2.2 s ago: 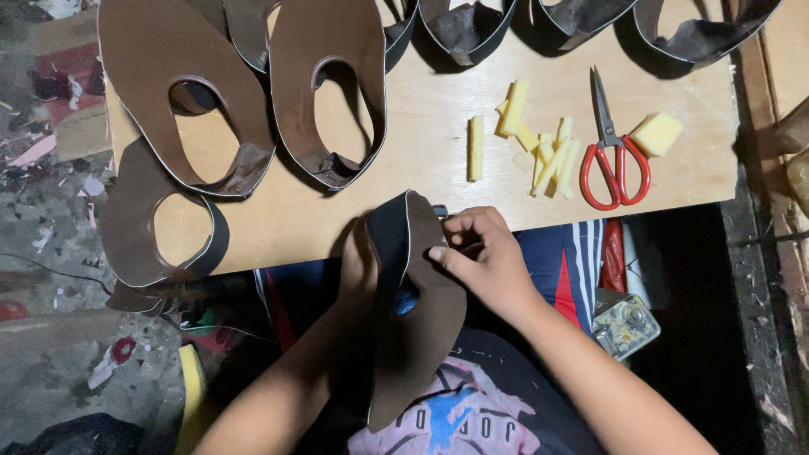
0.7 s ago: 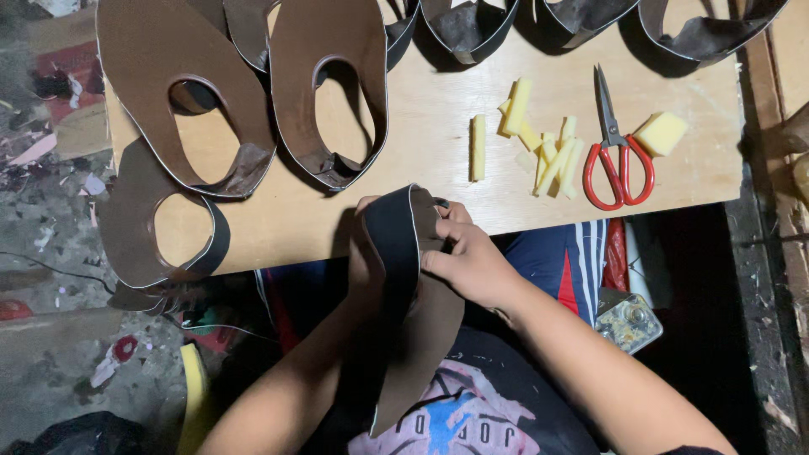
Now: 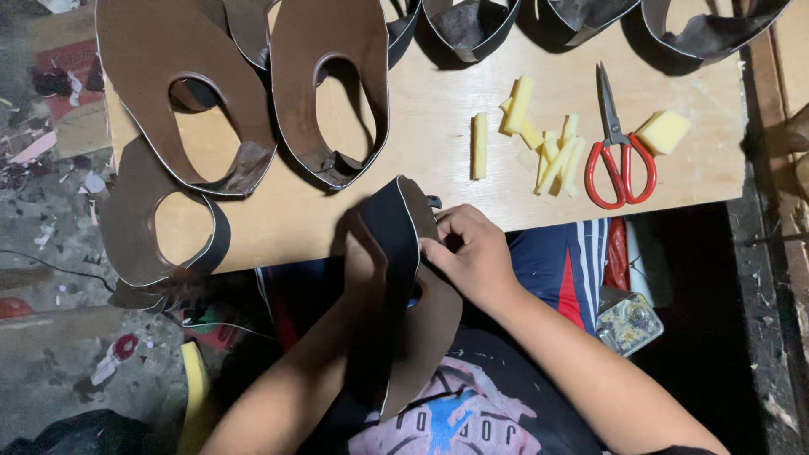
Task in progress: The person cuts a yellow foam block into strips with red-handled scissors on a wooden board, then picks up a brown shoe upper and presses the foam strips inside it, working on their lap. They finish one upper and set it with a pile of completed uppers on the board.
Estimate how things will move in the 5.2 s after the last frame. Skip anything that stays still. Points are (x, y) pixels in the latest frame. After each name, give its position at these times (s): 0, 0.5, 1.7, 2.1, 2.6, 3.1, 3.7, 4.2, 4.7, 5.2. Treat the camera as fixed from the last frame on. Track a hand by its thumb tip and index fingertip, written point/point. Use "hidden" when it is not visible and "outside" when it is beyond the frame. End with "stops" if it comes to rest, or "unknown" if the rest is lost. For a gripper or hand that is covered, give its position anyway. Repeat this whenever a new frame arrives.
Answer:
brown and black shoe upper: (407, 293) (414, 298) (420, 274) (428, 294) (437, 321) (438, 319) (415, 285) (459, 177) (461, 174) (502, 178)
left hand: (393, 220)/(404, 214) (395, 221)/(403, 212) (434, 245)/(448, 221) (427, 247)/(422, 232) (408, 240)/(420, 244) (427, 244)/(437, 243) (441, 258)/(454, 245) (449, 228)/(448, 209) (412, 199)/(410, 191) (441, 225)/(430, 195)
right hand: (424, 245)/(446, 238) (423, 243)/(448, 230) (442, 230)/(448, 229) (466, 222)/(467, 213) (451, 259)/(464, 249) (455, 256)/(465, 243) (461, 241)/(467, 246) (483, 204)/(488, 188) (478, 195)/(479, 193) (478, 197)/(483, 180)

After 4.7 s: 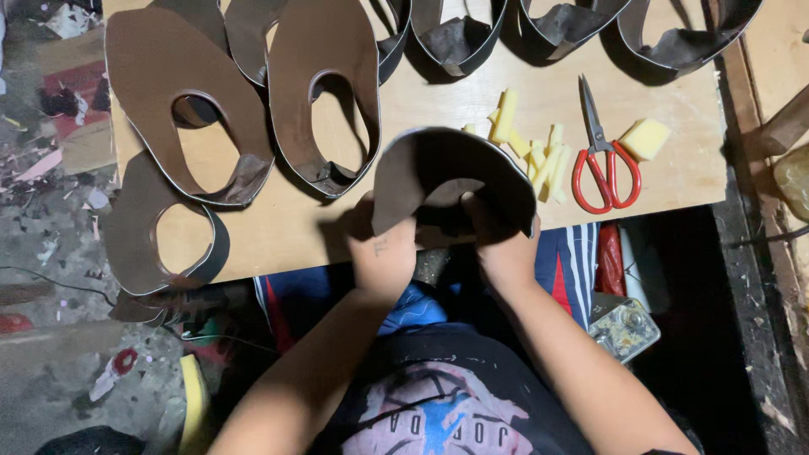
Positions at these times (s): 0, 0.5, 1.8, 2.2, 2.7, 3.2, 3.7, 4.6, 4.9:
brown and black shoe upper: (453, 182) (492, 185) (437, 352) (433, 353) (431, 335) (399, 328) (468, 169) (554, 136) (466, 144)
left hand: (406, 207)/(404, 199) (434, 231)/(423, 203) (407, 246)/(408, 226) (412, 253)/(412, 235) (408, 237)/(405, 236) (406, 242)/(408, 228) (431, 256)/(431, 215) (435, 253)/(415, 176) (431, 251)/(433, 226)
right hand: (469, 202)/(470, 200) (469, 204)/(474, 188) (432, 256)/(443, 241) (440, 266)/(448, 262) (441, 260)/(452, 266) (435, 253)/(437, 246) (491, 201)/(482, 207) (463, 216)/(459, 204) (492, 211)/(486, 182)

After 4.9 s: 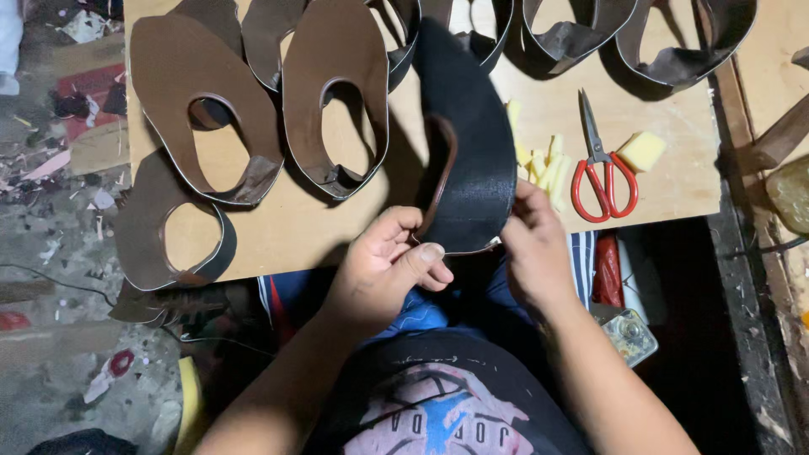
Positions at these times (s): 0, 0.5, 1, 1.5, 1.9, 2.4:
brown and black shoe upper: (470, 149) (486, 178) (444, 180) (146, 180) (153, 206) (158, 211)
left hand: (434, 251)/(437, 228) (440, 270)/(441, 261) (363, 260)/(338, 221) (138, 245)/(140, 257) (224, 277)/(193, 246) (226, 266)/(187, 243)
right hand: (495, 215)/(489, 187) (505, 299)/(481, 248) (431, 328)/(415, 307) (446, 313)/(440, 281) (454, 297)/(450, 268) (477, 270)/(478, 248)

